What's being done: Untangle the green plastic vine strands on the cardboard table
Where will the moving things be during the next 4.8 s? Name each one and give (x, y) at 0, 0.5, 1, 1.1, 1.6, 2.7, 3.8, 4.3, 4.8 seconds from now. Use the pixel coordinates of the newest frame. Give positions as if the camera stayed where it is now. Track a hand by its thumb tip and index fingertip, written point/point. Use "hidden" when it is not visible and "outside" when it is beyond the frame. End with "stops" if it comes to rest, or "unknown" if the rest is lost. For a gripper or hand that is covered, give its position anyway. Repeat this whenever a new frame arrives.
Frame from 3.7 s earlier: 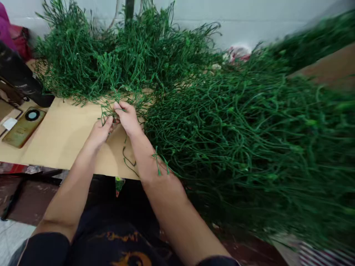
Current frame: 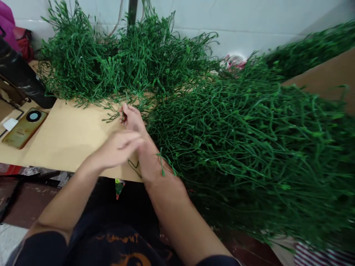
small tangled bunch of green plastic vine strands: (118, 113) (122, 108) (115, 102) (109, 99) (103, 100) (129, 117) (128, 122) (126, 119) (129, 115)
green plastic vine strand: hidden hidden hidden hidden hidden hidden (118, 184) (149, 129) hidden
left hand: (148, 145)/(143, 158) (115, 110)/(120, 99) (114, 103)/(111, 108) (110, 101)/(107, 107) (109, 109)/(104, 104) (123, 126)/(119, 127) (114, 164)/(108, 174) (146, 143)/(145, 150) (133, 116)/(139, 103)
right hand: (122, 103)/(122, 110) (120, 101)/(124, 112) (128, 94)/(123, 114) (137, 88)/(126, 107) (151, 87)/(125, 91) (148, 90)/(132, 104) (140, 98)/(134, 110) (133, 98)/(128, 111) unknown

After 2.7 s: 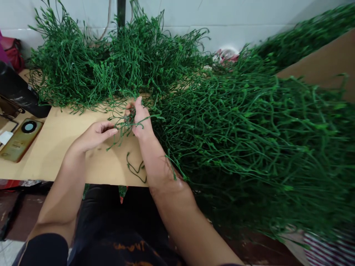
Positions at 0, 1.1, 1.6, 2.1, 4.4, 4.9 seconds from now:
green plastic vine strand: hidden (120, 193) (147, 134) hidden hidden hidden
left hand: (120, 131)/(116, 132) (114, 172)/(109, 183) (145, 149)/(146, 156) (130, 120)/(135, 106) (123, 115)/(121, 107) (120, 127)/(116, 117)
right hand: (143, 92)/(128, 107) (136, 100)/(131, 113) (129, 101)/(125, 114) unknown

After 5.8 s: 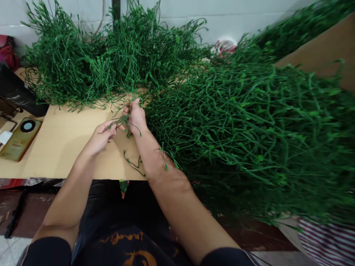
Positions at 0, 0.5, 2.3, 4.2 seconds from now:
small tangled bunch of green plastic vine strands: (123, 118) (127, 109) (106, 125) (109, 127)
green plastic vine strand: (115, 124) (133, 153) hidden hidden
left hand: (121, 125)/(119, 132) (133, 158)/(127, 168) (93, 117)/(100, 131) (111, 129)/(111, 130)
right hand: (141, 92)/(127, 104) (138, 91)/(129, 106) (100, 122)/(108, 120) (105, 115)/(109, 120)

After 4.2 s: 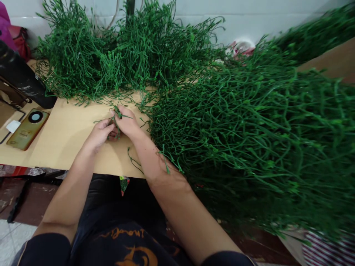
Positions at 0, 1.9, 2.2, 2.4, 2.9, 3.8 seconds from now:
small tangled bunch of green plastic vine strands: (115, 122) (114, 114) (116, 115) (114, 117) (118, 114) (113, 114)
left hand: (117, 125)/(116, 126) (114, 113)/(111, 109) unknown
right hand: (111, 110)/(115, 116) (121, 96)/(105, 110) (119, 96)/(104, 111) (118, 96)/(104, 110) (125, 93)/(112, 107) (110, 107)/(113, 106)

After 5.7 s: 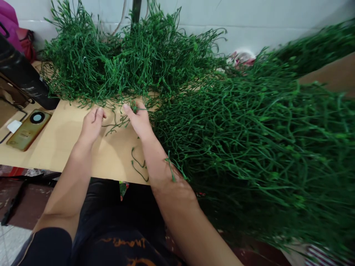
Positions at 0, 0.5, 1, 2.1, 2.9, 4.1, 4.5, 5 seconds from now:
small tangled bunch of green plastic vine strands: (120, 119) (117, 120) (118, 120) (122, 121) (110, 123) hidden (109, 127) (114, 125)
left hand: (103, 107)/(106, 117) (101, 103)/(106, 118) (120, 113)/(118, 128) (130, 134)/(126, 140) (102, 114)/(105, 126) (164, 119)/(171, 111) (109, 127)/(109, 125) (48, 175)/(55, 175)
right hand: (123, 102)/(125, 104) (127, 101)/(129, 104) (125, 97)/(118, 108) (130, 104)/(127, 106) (111, 117)/(115, 117) unknown

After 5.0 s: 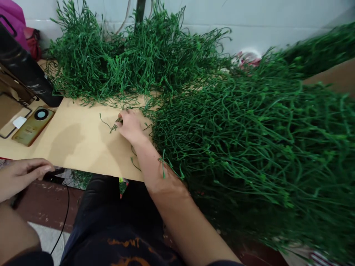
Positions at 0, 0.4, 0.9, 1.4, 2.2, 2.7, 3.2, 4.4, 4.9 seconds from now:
small tangled bunch of green plastic vine strands: (115, 123) (115, 122) (116, 117) (114, 120) (115, 124) (118, 131) (132, 115) (118, 114) (112, 112)
green plastic vine strand: hidden hidden hidden hidden (104, 121) (129, 146) (178, 195) stops
left hand: (50, 169)/(57, 169) (110, 127)/(111, 122) (113, 118)/(109, 114) (115, 119)/(113, 113) (104, 125)/(103, 125) (155, 98)/(154, 96) (136, 105)/(145, 100) (109, 103)/(106, 108) (98, 95)/(97, 103)
right hand: (116, 123)/(117, 119) (121, 116)/(120, 108) (123, 101)/(126, 102) (121, 104)/(122, 105) (117, 122)/(118, 120) (112, 123)/(116, 120) (121, 109)/(124, 110) (117, 109)/(121, 113) (110, 110)/(116, 112)

